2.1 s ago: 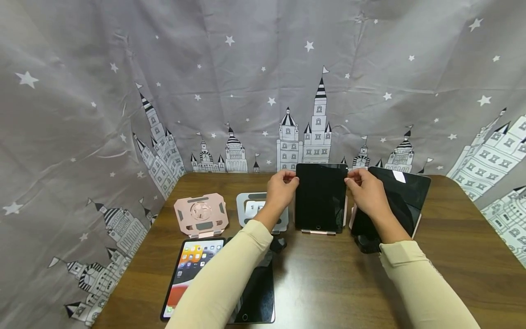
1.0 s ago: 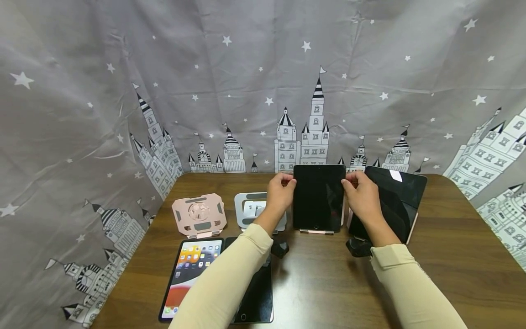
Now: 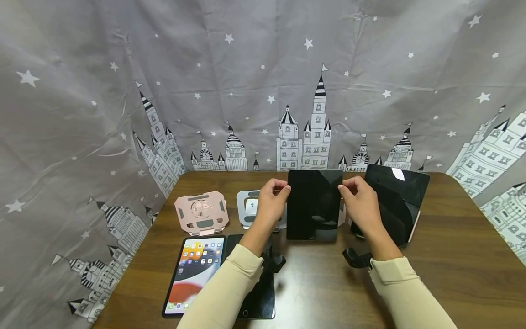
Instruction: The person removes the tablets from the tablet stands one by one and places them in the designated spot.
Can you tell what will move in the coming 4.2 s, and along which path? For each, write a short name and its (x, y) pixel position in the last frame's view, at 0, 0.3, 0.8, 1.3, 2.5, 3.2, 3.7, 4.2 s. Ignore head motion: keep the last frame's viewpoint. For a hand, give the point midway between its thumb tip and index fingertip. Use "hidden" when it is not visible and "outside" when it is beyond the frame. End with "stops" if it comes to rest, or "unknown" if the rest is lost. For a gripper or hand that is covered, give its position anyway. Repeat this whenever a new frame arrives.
black tablet: (314, 205) (311, 215) (308, 227) (304, 236) (301, 254) (301, 262) (302, 266) (301, 269)
left hand: (291, 187) (288, 195) (285, 205) (280, 214) (275, 229) (274, 239) (273, 242) (273, 246)
right hand: (344, 186) (341, 195) (337, 205) (331, 213) (325, 227) (325, 235) (324, 238) (323, 241)

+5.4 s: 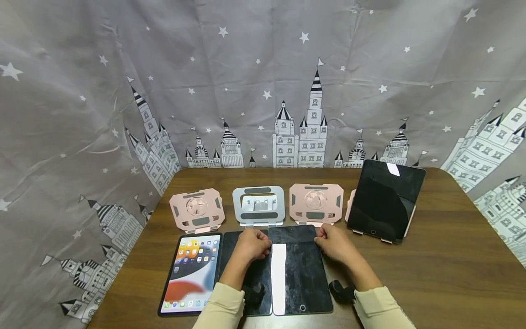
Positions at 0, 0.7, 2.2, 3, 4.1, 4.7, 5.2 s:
black tablet: (298, 269) (297, 269) (297, 273) (305, 280) stops
left hand: (270, 247) (270, 248) (269, 249) (279, 246) (350, 192) (362, 172) (364, 173)
right hand: (320, 241) (321, 242) (319, 244) (325, 239) (423, 197) (425, 188) (423, 189)

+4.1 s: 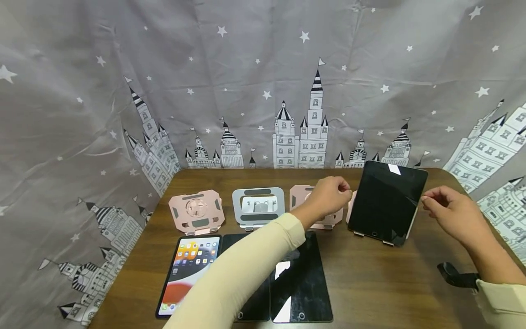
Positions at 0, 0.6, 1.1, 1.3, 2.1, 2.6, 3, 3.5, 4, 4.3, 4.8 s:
black tablet: (386, 202) (386, 201) (387, 202) (387, 202) (387, 205) (377, 212) (364, 228) (357, 243) (357, 253) (357, 258) (357, 265)
left hand: (351, 193) (363, 173) (365, 174) (366, 176) (359, 184) (350, 191) (337, 207) (328, 221) (328, 230) (327, 234) (327, 240)
right hand: (425, 199) (428, 189) (425, 190) (426, 191) (425, 195) (417, 197) (400, 209) (388, 220) (385, 229) (383, 232) (382, 239)

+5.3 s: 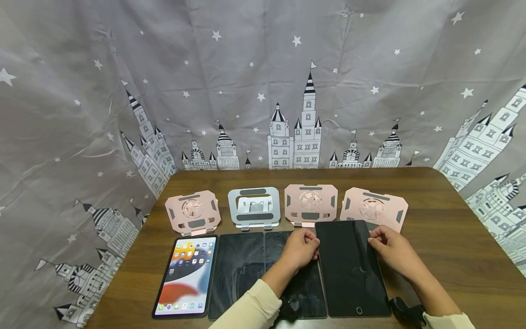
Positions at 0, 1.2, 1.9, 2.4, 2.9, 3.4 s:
black tablet: (349, 267) (341, 274) (350, 281) (353, 282) (352, 280) (347, 283)
right hand: (371, 240) (366, 249) (380, 255) (376, 257) (373, 255) (371, 258)

